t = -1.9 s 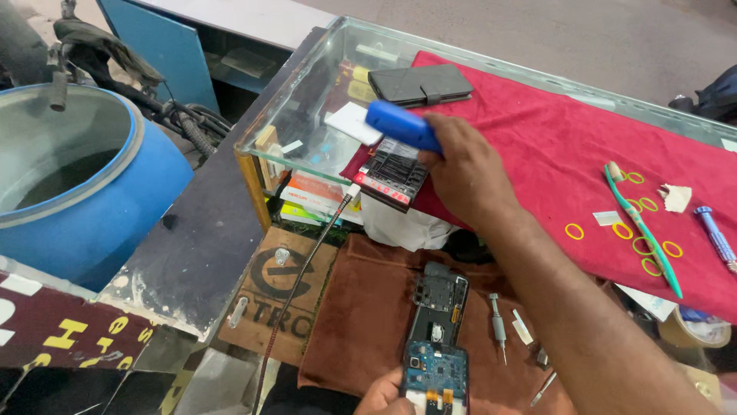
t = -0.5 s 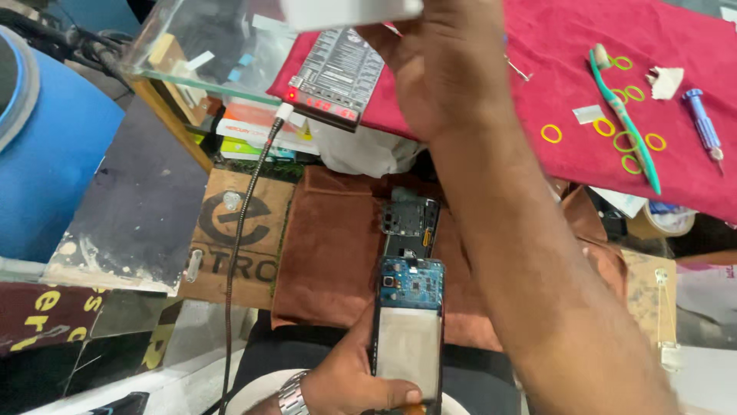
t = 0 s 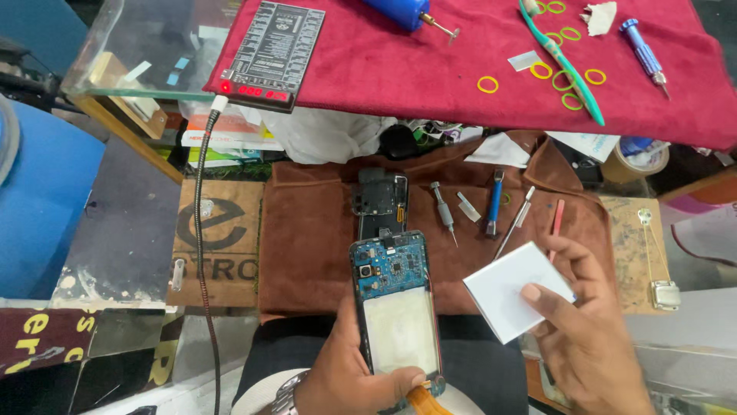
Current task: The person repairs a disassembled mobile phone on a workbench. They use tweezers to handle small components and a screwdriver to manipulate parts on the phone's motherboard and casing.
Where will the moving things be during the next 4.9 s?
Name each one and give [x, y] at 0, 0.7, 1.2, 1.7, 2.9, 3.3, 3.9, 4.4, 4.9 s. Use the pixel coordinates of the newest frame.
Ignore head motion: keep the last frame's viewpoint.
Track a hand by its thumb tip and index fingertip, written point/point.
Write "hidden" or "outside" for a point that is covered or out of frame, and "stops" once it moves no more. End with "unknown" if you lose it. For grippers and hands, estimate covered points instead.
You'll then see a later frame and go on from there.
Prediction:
white phone battery: [518, 290] [455, 348] [425, 368] [427, 376] [431, 387] [430, 388] [431, 395] stops
opened phone with blue motherboard: [397, 316] [422, 342] [422, 350] [421, 353] [429, 362] [429, 362] [431, 368] stops
left hand: [417, 373]/[394, 276] [440, 403]/[400, 286] [438, 391]/[406, 288] [424, 362]/[407, 293] [434, 365]/[423, 307] [436, 365]/[420, 305] [434, 373]/[418, 309] [432, 379]/[414, 311] [438, 385]/[417, 309]
right hand: [535, 285]/[543, 241] [491, 342]/[486, 334] [431, 361]/[425, 334] [455, 362]/[454, 321] [447, 336]/[441, 328] [445, 338]/[439, 325] [447, 342]/[438, 328] [446, 343]/[435, 327] [437, 347]/[434, 326]

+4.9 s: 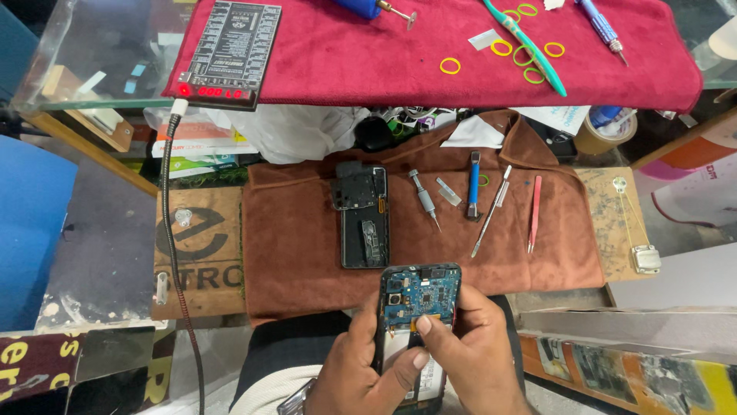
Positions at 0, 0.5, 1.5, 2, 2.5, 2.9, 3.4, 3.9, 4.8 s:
white phone battery: [415, 368] [415, 369] [408, 369] [410, 369] [410, 371] [410, 374] [411, 376] [398, 363] [411, 332]
opened phone with blue motherboard: [416, 341] [419, 342] [409, 342] [411, 341] [410, 343] [413, 344] [416, 345] [396, 339] [403, 310]
left hand: [420, 352]/[398, 283] [424, 365]/[399, 287] [387, 337]/[407, 299] [395, 331]/[407, 302] [392, 330]/[405, 304] [396, 335]/[402, 303] [392, 335]/[400, 298] [373, 323]/[393, 297] [387, 334]/[387, 268]
right hand: [422, 319]/[417, 299] [419, 317]/[415, 300] [419, 327]/[417, 291] [410, 322]/[411, 296] [411, 319]/[407, 296] [409, 324]/[412, 297] [408, 322]/[411, 299] [405, 318]/[399, 295] [389, 369]/[423, 269]

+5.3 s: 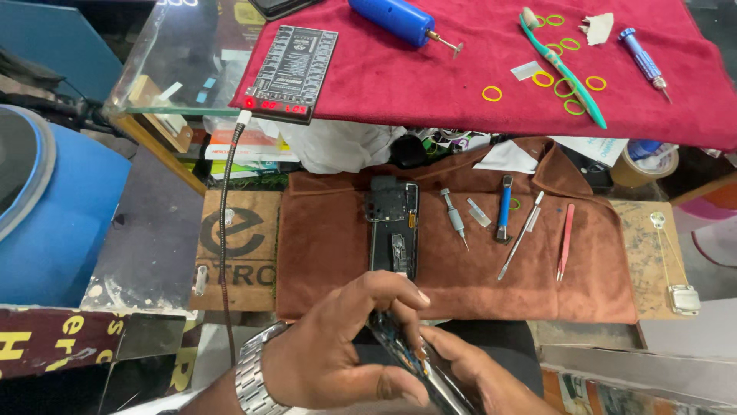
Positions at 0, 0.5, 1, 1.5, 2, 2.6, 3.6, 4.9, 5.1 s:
white phone battery: hidden hidden hidden [369, 364] [380, 355] [336, 341] [345, 246] [325, 246] [325, 246]
opened phone with blue motherboard: [417, 363] [394, 359] [369, 358] [372, 344] [385, 333] [337, 325] [340, 237] [332, 237] [332, 237]
red tweezers: [565, 242] [565, 242] [565, 242] [565, 242] [565, 242] [565, 242] [565, 242] [437, 272] [436, 271]
left hand: [414, 404]/[416, 306] [401, 357]/[395, 336] [375, 324]/[363, 327] [315, 271]/[393, 254] [348, 292]/[419, 287] [296, 277]/[365, 270] [347, 227]/[326, 186] [408, 244]/[399, 212] [414, 243]/[403, 215]
right hand: [439, 410]/[413, 325] [447, 397]/[364, 347] [404, 378]/[389, 301] [465, 279]/[469, 271] [430, 240]/[436, 233] [407, 247]/[415, 236] [519, 255]/[524, 252] [427, 262]/[438, 258] [427, 261]/[437, 259]

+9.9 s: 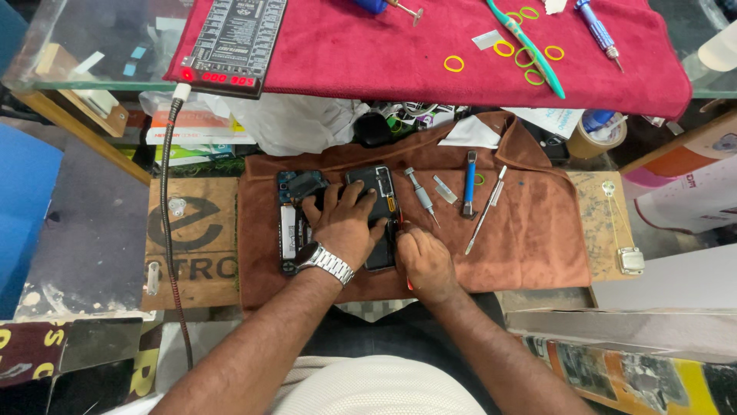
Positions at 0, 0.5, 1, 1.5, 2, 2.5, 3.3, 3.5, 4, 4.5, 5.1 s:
red tweezers: [405, 248] [415, 257] [408, 255] [405, 251] [404, 252] [410, 247] [420, 178] [422, 174] [422, 199] [413, 206] [412, 190]
left hand: [384, 225]/[372, 194] [379, 226]/[373, 194] [367, 240]/[372, 196] stops
right hand: [399, 243]/[401, 240] [405, 244]/[411, 236] [399, 246]/[404, 237] [396, 242]/[402, 237] [396, 241]/[402, 238] [400, 238]/[407, 231] [407, 195]/[410, 183] [408, 196]/[409, 181] [406, 208]/[409, 198] [402, 210]/[403, 204] [404, 206]/[405, 197]

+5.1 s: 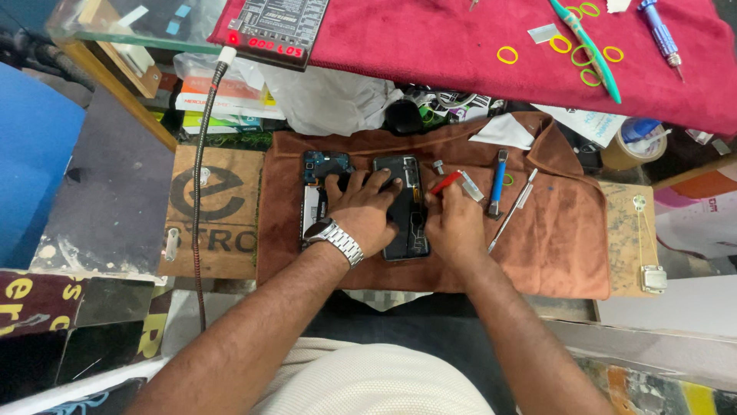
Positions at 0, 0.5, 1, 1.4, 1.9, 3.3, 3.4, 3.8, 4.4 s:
white phone battery: [312, 207] [312, 207] [312, 207] [312, 207] [312, 207] [312, 207] [312, 207] [319, 214] [331, 224]
red tweezers: [442, 184] [444, 188] [462, 188] [474, 206] [472, 196] [452, 243] [457, 246] [459, 230] hidden
grey precision screwdriver: [441, 172] [441, 172] [441, 172] [441, 172] [441, 172] [441, 172] [441, 172] [455, 187] [433, 174]
left hand: [391, 230]/[397, 185] [391, 232]/[396, 185] [390, 229]/[397, 185] [390, 229]/[397, 185] [390, 231]/[397, 186] [388, 232]/[397, 185] [388, 232]/[397, 186] [374, 208]/[371, 172] [318, 196]/[294, 164]
right hand: [432, 200]/[434, 191] [435, 197]/[434, 188] [433, 198]/[440, 188] [447, 206]/[456, 199] [446, 198]/[453, 192] [432, 224]/[441, 225] [438, 222]/[446, 222] [471, 230]/[454, 207] [415, 200]/[416, 187]

